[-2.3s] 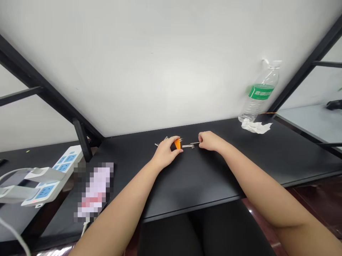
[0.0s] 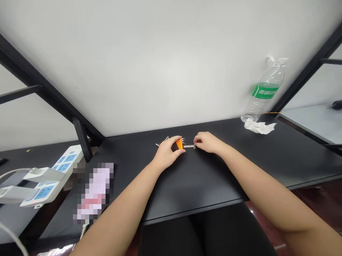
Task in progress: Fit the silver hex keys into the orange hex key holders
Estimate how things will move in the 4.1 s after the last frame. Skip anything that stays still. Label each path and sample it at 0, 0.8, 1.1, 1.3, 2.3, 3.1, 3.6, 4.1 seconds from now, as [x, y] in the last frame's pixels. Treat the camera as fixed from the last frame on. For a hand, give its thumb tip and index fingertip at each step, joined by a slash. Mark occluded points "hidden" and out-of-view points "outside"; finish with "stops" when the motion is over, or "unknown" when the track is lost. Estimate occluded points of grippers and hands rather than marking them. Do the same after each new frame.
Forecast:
silver hex key: [189, 147] [189, 147] [189, 147] [189, 147] hidden [189, 146] [195, 143] [186, 144]
right hand: [197, 143]/[196, 146] [198, 144]/[196, 145] [194, 142]/[191, 145] [194, 142]/[191, 145] [188, 147]/[188, 147] [196, 145]/[194, 147] [202, 148]/[201, 147] [193, 144]/[192, 146]

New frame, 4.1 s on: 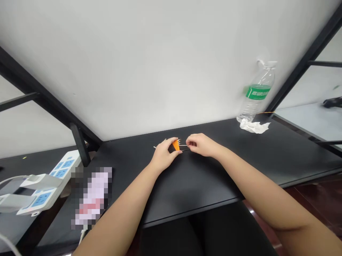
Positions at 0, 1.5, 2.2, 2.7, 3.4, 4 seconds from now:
right hand: [190, 146]/[189, 148] [188, 146]/[187, 147] [195, 147]/[194, 148] [188, 147]/[187, 150] [185, 148]/[184, 148] [196, 153]/[195, 152]

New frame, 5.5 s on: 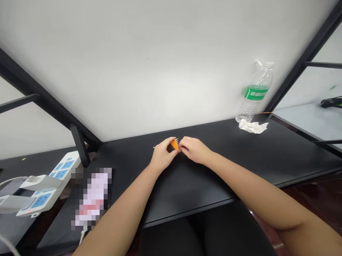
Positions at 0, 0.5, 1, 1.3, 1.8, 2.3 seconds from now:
orange hex key holder: [175, 144] [175, 145] [178, 144] [184, 143] [193, 139] [194, 139]
orange hex key holder: hidden hidden hidden [166, 147] [165, 147] [174, 151]
left hand: [179, 150]/[176, 138] [179, 150]/[176, 139] [182, 152]/[181, 140] [175, 147]/[171, 138] [165, 150]/[164, 146] [172, 150]/[176, 144]
right hand: [182, 147]/[182, 150] [181, 148]/[181, 152] [178, 149]/[178, 139] [186, 145]/[185, 143] [194, 143]/[194, 141] [178, 155]/[177, 151]

